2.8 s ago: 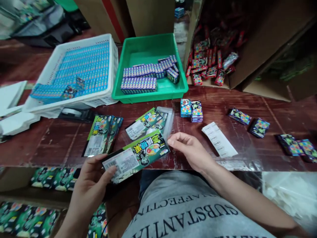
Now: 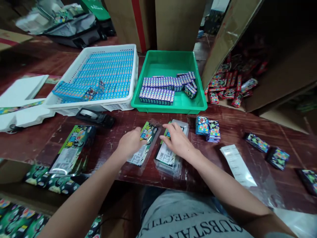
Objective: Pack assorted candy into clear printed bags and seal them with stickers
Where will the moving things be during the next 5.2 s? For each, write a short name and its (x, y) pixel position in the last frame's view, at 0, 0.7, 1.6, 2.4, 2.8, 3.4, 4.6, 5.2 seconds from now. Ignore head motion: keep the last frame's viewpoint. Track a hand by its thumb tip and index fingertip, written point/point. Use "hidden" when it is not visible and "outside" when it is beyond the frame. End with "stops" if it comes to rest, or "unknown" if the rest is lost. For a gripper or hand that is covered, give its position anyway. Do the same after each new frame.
clear bag with green print: (144, 143) (180, 151) (196, 174) (198, 184) (202, 181) (199, 174) (167, 163) (161, 161)
blue candy box: (202, 124) (202, 124) (202, 124) (202, 124) (202, 124) (204, 124) (216, 169) (201, 171)
purple candy box: (214, 129) (214, 129) (214, 129) (214, 129) (214, 129) (214, 130) (235, 175) (220, 175)
left hand: (148, 141)/(144, 131) (187, 152)/(182, 147) (194, 157)/(184, 138) (192, 150)/(189, 151) (192, 156)/(190, 155) (195, 150)/(195, 142) (160, 139)/(158, 143) (146, 141)/(144, 143)
right hand: (161, 136)/(162, 126) (206, 145)/(201, 138) (208, 159)/(204, 143) (201, 150)/(201, 152) (212, 158)/(206, 159) (207, 136)/(203, 117) (225, 192)/(220, 153) (216, 196)/(202, 160)

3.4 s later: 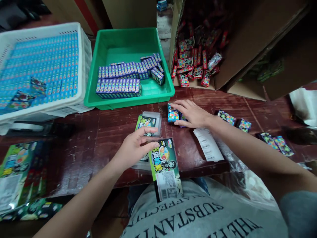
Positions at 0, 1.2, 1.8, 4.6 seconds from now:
clear bag with green print: (165, 169) (132, 165) (123, 166) (153, 130)
blue candy box: (173, 112) (182, 159) (168, 165) hidden
purple candy box: (184, 116) (199, 159) (186, 164) hidden
left hand: (159, 145)/(160, 136) (119, 142)/(121, 146) (98, 149)/(100, 151) (134, 121)/(135, 122)
right hand: (175, 125)/(170, 106) (188, 180)/(178, 144) (180, 188)/(162, 156) (208, 90)/(212, 76)

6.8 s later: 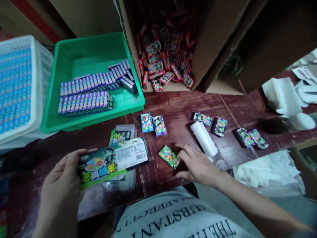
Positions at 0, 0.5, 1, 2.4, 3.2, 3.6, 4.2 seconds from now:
clear bag with green print: (113, 163) (116, 167) (119, 172) (114, 179) (151, 187) (159, 187) (168, 182)
right hand: (179, 173)/(178, 161) (177, 180)/(165, 166) unknown

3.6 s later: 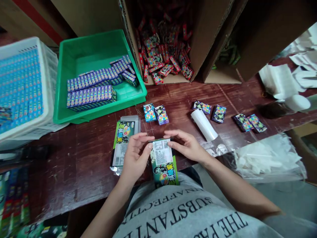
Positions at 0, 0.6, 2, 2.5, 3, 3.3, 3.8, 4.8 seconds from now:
clear bag with green print: (163, 163) (172, 159) (167, 151) (159, 165) (150, 182) (142, 195) (153, 190) (97, 192)
white sticker sheet: (204, 125) (204, 125) (188, 120) (189, 123) stops
left hand: (152, 145)/(151, 139) (164, 141)/(163, 138) (172, 124)/(168, 116) unknown
right hand: (170, 144)/(165, 134) (181, 138)/(176, 136) (195, 101)/(195, 102) (163, 125)/(154, 110) (138, 151)/(132, 132) (144, 161)/(130, 142) (152, 155)/(135, 137) (123, 160)/(132, 159)

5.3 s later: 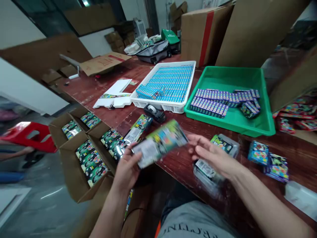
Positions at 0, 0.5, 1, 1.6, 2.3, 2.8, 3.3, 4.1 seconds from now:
clear bag with green print: (159, 143) (139, 123) stops
clear bag with green print: (216, 161) (212, 156) (213, 155) (221, 158) (218, 158) (218, 155) (225, 172) (224, 189)
right hand: (199, 152)/(191, 141) (228, 149)/(224, 139) (223, 146)/(225, 134) (238, 153)/(247, 155) (229, 147)/(226, 143) (232, 150)/(227, 155) (243, 170)/(243, 154) (234, 161)/(233, 161)

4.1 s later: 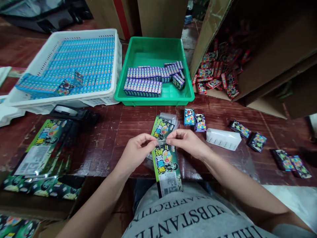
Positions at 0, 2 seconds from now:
clear bag with green print: (167, 169) (130, 163)
left hand: (158, 143)/(157, 143) (104, 166)/(102, 160)
right hand: (166, 142)/(167, 142) (153, 86)/(160, 77)

